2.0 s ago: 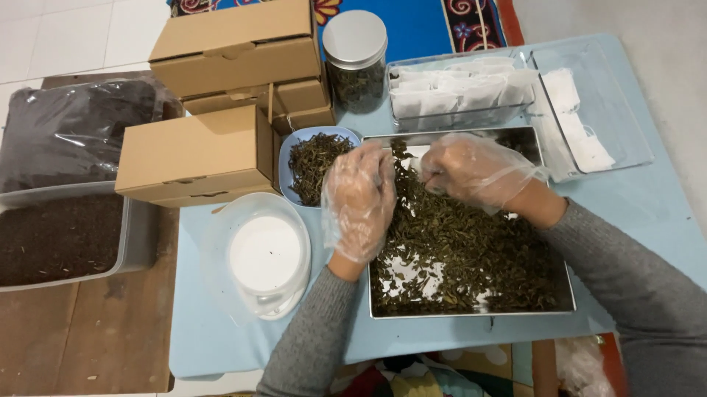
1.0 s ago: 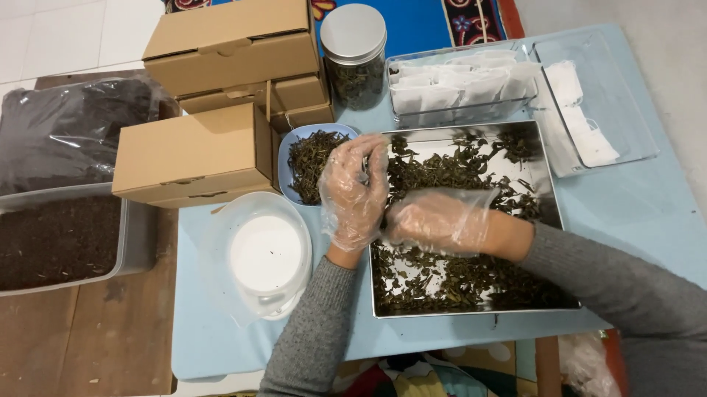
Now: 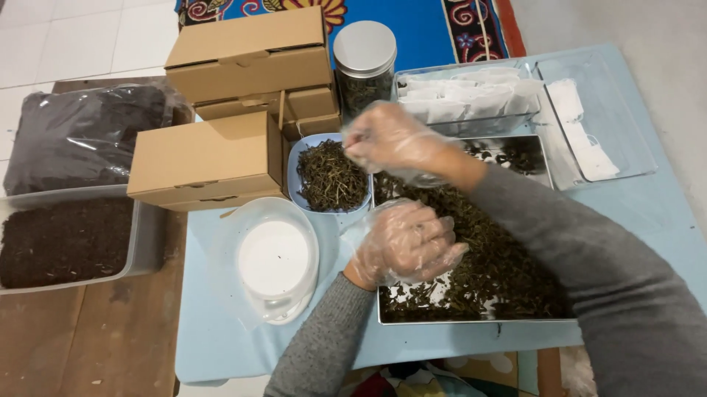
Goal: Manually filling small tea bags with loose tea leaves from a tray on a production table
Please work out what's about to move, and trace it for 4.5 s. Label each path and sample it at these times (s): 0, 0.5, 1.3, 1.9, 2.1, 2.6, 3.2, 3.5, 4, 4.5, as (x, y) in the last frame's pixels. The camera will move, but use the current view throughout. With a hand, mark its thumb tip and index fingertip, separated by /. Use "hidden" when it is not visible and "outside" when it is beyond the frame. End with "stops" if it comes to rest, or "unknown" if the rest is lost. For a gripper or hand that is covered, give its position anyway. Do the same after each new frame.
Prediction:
left hand: (461, 244)/(447, 243) (442, 203)/(443, 197) (406, 170)/(405, 166) stops
right hand: (351, 159)/(352, 159) (423, 143)/(415, 142) (459, 196)/(459, 195) (462, 171)/(457, 169) (450, 173)/(442, 175) (457, 188)/(450, 199) (466, 178)/(463, 194) (467, 175)/(464, 188) (469, 194)/(456, 190) (460, 181)/(459, 178)

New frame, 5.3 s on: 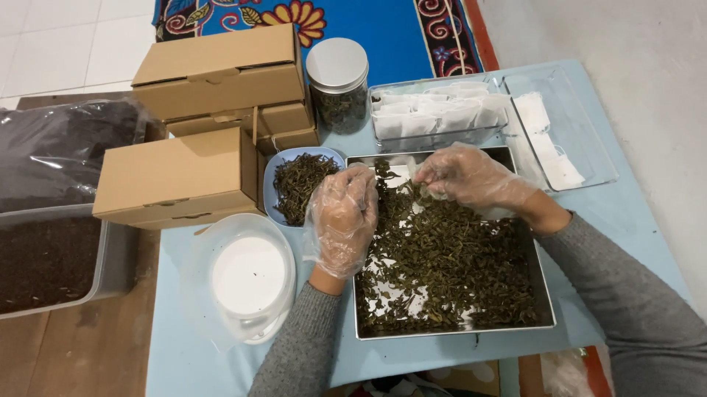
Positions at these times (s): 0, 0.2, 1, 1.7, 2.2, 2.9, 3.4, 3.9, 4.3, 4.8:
left hand: (373, 178)/(370, 174) (377, 193)/(385, 183) (375, 188)/(369, 184) (379, 185)/(376, 183) (388, 224)/(406, 210) (408, 223)/(406, 197) (418, 226)/(408, 214) (412, 207)/(415, 196) (396, 186)/(396, 176) (385, 199)/(394, 188)
right hand: (427, 189)/(420, 185) (408, 174)/(394, 167) (431, 173)/(429, 177) (416, 177)/(418, 177) (342, 163)/(338, 167) (453, 213)/(452, 196) (434, 213)/(439, 212) (457, 203)/(450, 204) (470, 214)/(459, 202) (465, 212)/(446, 215)

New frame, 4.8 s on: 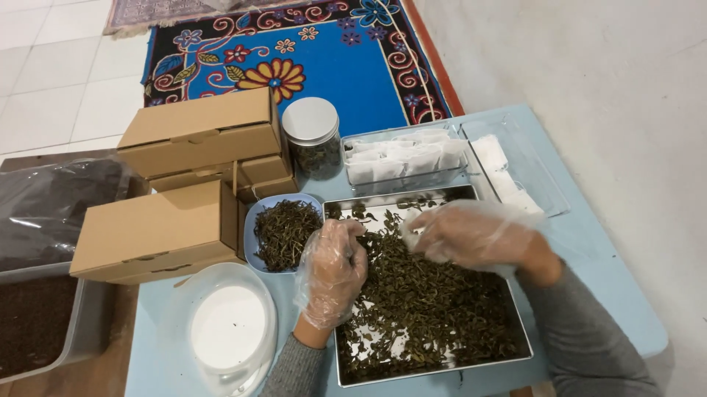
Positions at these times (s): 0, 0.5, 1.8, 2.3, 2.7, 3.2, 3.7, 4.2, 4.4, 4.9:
small white tea bag: hidden hidden (400, 255) (391, 245) (396, 245) (393, 250) (386, 248) (386, 247) (383, 238) (374, 244)
left hand: (356, 241)/(363, 231) (362, 238)/(366, 218) (384, 246)/(380, 255) (378, 242)/(373, 244) (393, 250)/(389, 250) (399, 259)/(394, 257) (400, 260)/(384, 258) (388, 253)/(384, 253) (389, 252)/(380, 247) (380, 246)/(367, 236)
right hand: (429, 249)/(412, 253) (508, 208)/(503, 191) (409, 260)/(409, 264) (412, 234)/(404, 216) (396, 223)/(398, 228) (395, 229)/(394, 243) (377, 242)/(382, 239) (382, 236)/(385, 232) (385, 233)/(394, 215) (390, 245)/(391, 249)

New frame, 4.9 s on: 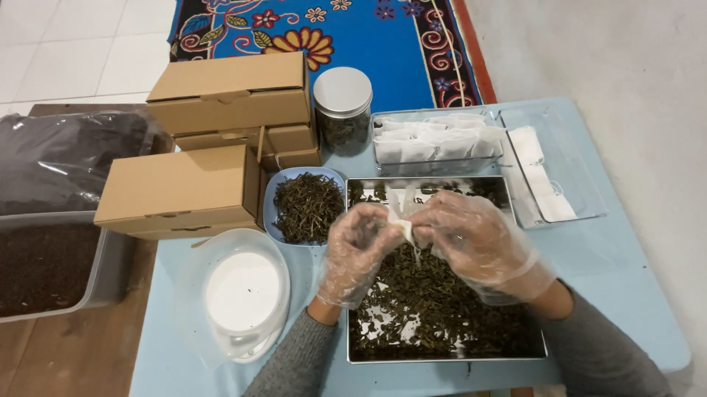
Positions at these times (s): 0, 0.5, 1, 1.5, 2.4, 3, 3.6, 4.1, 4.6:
left hand: (408, 229)/(396, 218) (412, 231)/(401, 209) (409, 233)/(402, 223) (409, 232)/(402, 228) (403, 222)/(399, 222) (429, 241)/(406, 197) (420, 237)/(414, 225) (409, 230)/(404, 212) (413, 230)/(405, 215)
right hand: (418, 229)/(420, 233) (415, 234)/(415, 236) (418, 232)/(418, 227) (411, 231)/(412, 227) (414, 218)/(414, 221) (415, 217)/(415, 213) (418, 229)/(416, 228) (439, 243)/(442, 241) (445, 229)/(439, 223)

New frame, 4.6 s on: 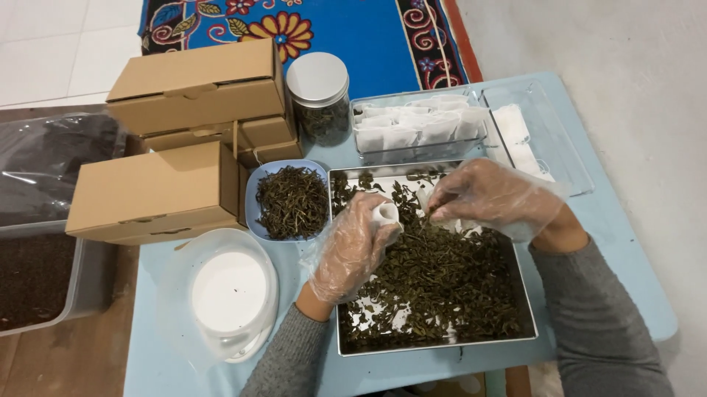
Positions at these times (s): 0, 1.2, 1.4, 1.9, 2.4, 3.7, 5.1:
left hand: (396, 222)/(387, 206) (407, 234)/(396, 212) (405, 234)/(395, 211) (401, 234)/(394, 212) (395, 229)/(389, 208) (400, 242)/(380, 218) (370, 209)/(394, 218)
right hand: (429, 218)/(423, 212) (407, 216)/(403, 211) (411, 211)/(404, 203) (413, 212)/(405, 213) (400, 231)/(403, 217) (354, 187)/(349, 172) (336, 172)/(306, 182)

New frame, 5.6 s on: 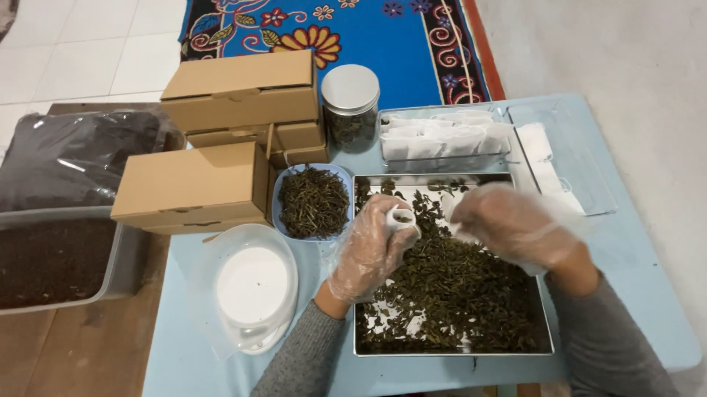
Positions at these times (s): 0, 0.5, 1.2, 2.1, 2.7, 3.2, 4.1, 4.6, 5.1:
small white tea bag: (400, 221) (399, 216) (402, 218) (404, 219) (403, 219) (397, 217) (410, 237) (411, 210) (414, 215)
pinch of dried tea leaves: hidden hidden (434, 206) (409, 215) (409, 217) hidden hidden hidden hidden
right hand: (459, 216)/(456, 224) (421, 207)/(415, 207) (439, 206)/(432, 198) (429, 210)/(421, 205) (419, 211)/(417, 209) (406, 226)/(412, 222) (418, 244)/(416, 249) (420, 214)/(429, 207) (424, 218)/(426, 224)

